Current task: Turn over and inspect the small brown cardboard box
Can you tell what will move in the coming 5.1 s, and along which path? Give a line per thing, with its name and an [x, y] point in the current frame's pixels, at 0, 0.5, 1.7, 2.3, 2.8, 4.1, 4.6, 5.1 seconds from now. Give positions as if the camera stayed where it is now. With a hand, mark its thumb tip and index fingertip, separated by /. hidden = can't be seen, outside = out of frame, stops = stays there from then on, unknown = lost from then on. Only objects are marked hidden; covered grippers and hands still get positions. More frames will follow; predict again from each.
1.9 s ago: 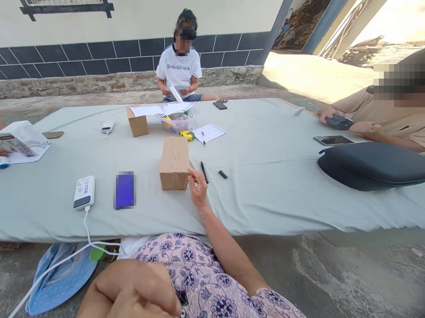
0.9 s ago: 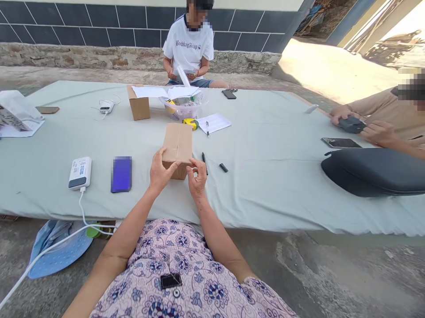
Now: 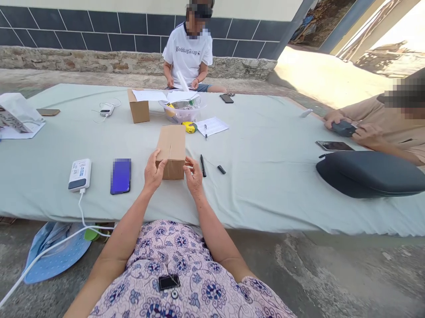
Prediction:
left hand: [165, 159]/[159, 151] [156, 165]/[160, 166] [170, 167]/[160, 157] [172, 169]/[160, 157] [171, 168]/[160, 157] [152, 164]/[148, 159] [160, 168]/[161, 164] [157, 168]/[160, 164]

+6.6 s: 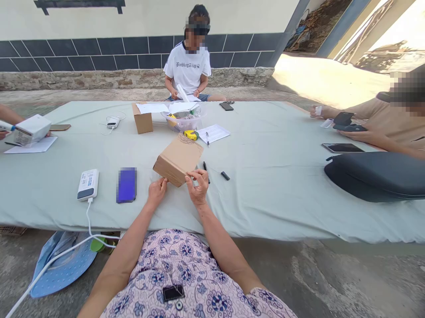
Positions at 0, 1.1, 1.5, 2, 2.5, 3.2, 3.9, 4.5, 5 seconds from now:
left hand: [166, 180]/[168, 188] [181, 177]/[177, 171] [178, 178]/[175, 171] [173, 180]/[172, 173] [172, 180]/[171, 172] [173, 180]/[172, 175] [170, 179]/[171, 177] [167, 177]/[170, 174] [165, 177]/[170, 174]

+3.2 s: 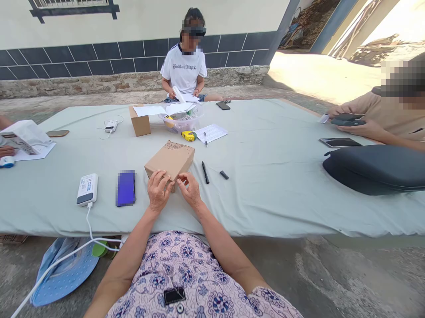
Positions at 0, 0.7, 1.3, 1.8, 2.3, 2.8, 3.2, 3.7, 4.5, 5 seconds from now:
left hand: [172, 182]/[170, 176] [169, 181]/[170, 179] [166, 179]/[168, 176] [163, 179]/[168, 176] [166, 177]/[169, 176] [172, 180]/[174, 180] [158, 175]/[160, 174] [150, 172]/[147, 173] [159, 182]/[159, 176] [155, 181]/[158, 178]
right hand: [179, 180]/[179, 179] [182, 176]/[182, 176] [181, 176]/[180, 177] [182, 176]/[181, 176] [184, 177]/[187, 169] [180, 181]/[184, 168] [178, 182]/[183, 170] [178, 186]/[180, 176] [167, 178]/[169, 174] [168, 174]/[174, 171]

